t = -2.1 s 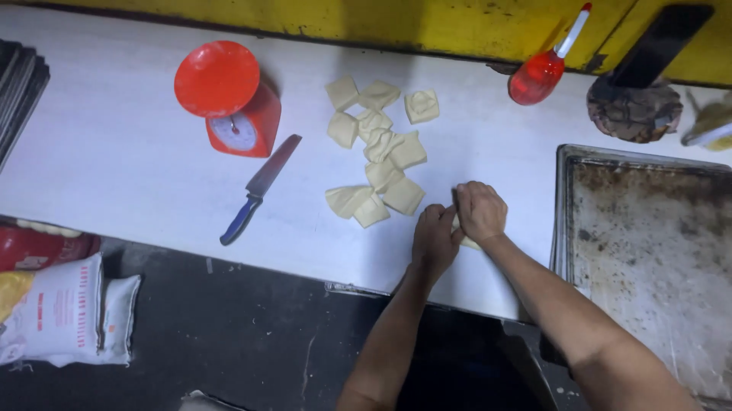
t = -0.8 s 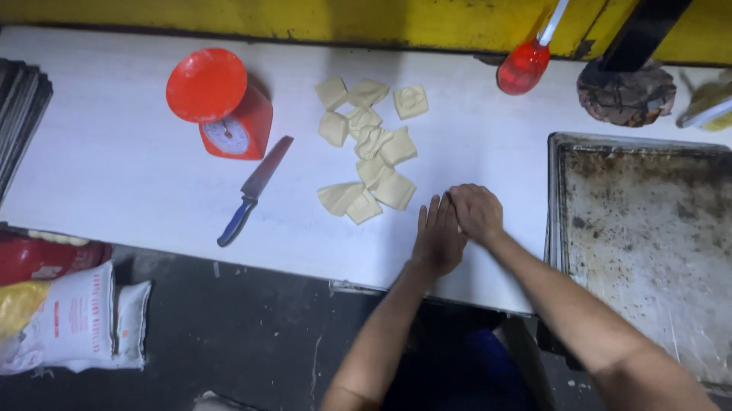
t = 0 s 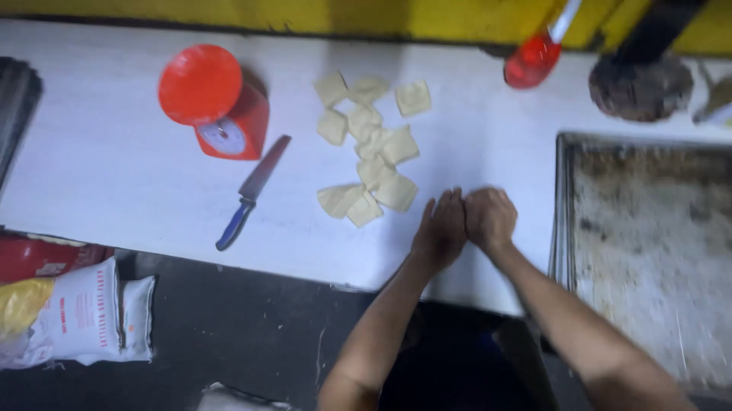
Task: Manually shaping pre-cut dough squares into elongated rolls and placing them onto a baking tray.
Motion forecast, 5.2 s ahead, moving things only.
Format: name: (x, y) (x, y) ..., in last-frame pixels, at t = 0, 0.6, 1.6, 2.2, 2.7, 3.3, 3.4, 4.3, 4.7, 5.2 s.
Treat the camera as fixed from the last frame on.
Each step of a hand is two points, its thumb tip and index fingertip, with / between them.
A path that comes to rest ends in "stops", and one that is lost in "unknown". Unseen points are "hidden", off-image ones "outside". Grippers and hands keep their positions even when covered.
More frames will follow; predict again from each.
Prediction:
pale dough piece: hidden hidden hidden (569, 214) (585, 173) (595, 180) stops
pale dough piece: (413, 97) (413, 97) (413, 97) (413, 97) (413, 97) (413, 97) (414, 105) (472, 244) (459, 237) (462, 243)
left hand: (465, 241)/(462, 213) (468, 254)/(465, 226) (488, 211)/(484, 206) (441, 240)/(439, 229) (450, 238)/(448, 230) (442, 240)/(440, 237) (443, 239)/(439, 237) (464, 248)/(457, 239) (452, 245)/(441, 235) (467, 276)/(460, 244)
right hand: (469, 208)/(471, 213) (465, 226)/(466, 201) (487, 203)/(478, 189) (547, 233)/(564, 203) (577, 179)/(600, 162) (421, 98)/(427, 96) (408, 98)/(419, 88) (471, 247)/(473, 232) (467, 233)/(471, 228) (469, 251)/(465, 245)

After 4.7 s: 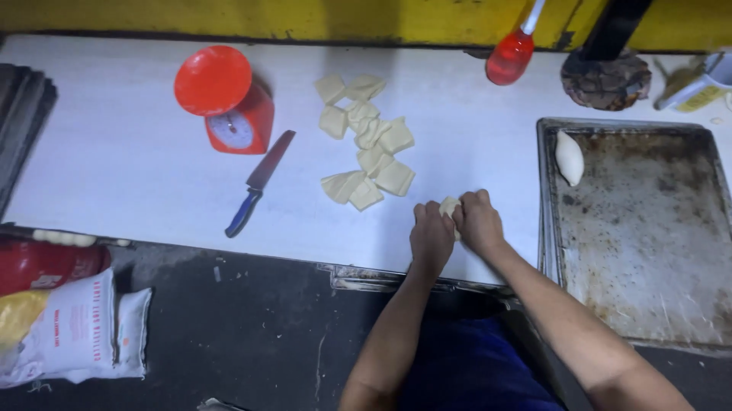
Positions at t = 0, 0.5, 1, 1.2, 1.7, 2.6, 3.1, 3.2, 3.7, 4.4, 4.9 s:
left hand: (445, 219)/(435, 212) (460, 245)/(452, 217) (451, 239)/(446, 229) (440, 204)/(434, 194) (445, 201)/(444, 201) (448, 215)/(439, 203) (449, 228)/(442, 217) (448, 225)/(440, 205) (454, 227)/(442, 216) (454, 228)/(448, 200) (458, 231)/(450, 205)
right hand: (458, 210)/(462, 206) (461, 226)/(457, 221) (469, 229)/(460, 223) (460, 206)/(457, 193) (452, 197)/(450, 200) (441, 185)/(444, 196) (445, 184)/(447, 205) (446, 185)/(448, 200) (451, 189)/(452, 205) (456, 193)/(458, 202) (457, 201)/(459, 206)

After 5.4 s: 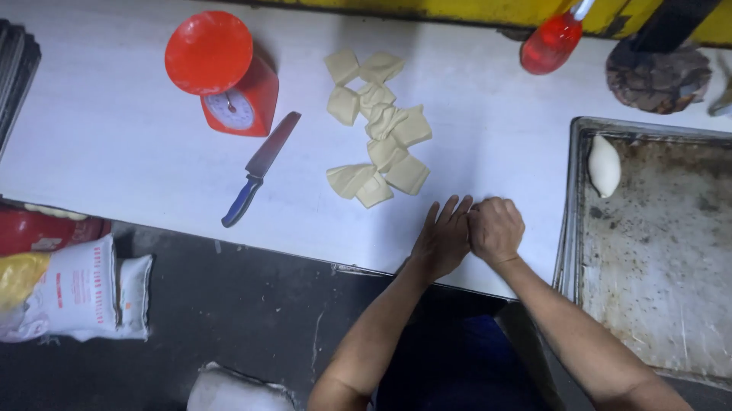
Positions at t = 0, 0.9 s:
left hand: (473, 242)/(470, 212) (502, 246)/(495, 218)
right hand: (475, 208)/(474, 215) (499, 241)/(488, 215)

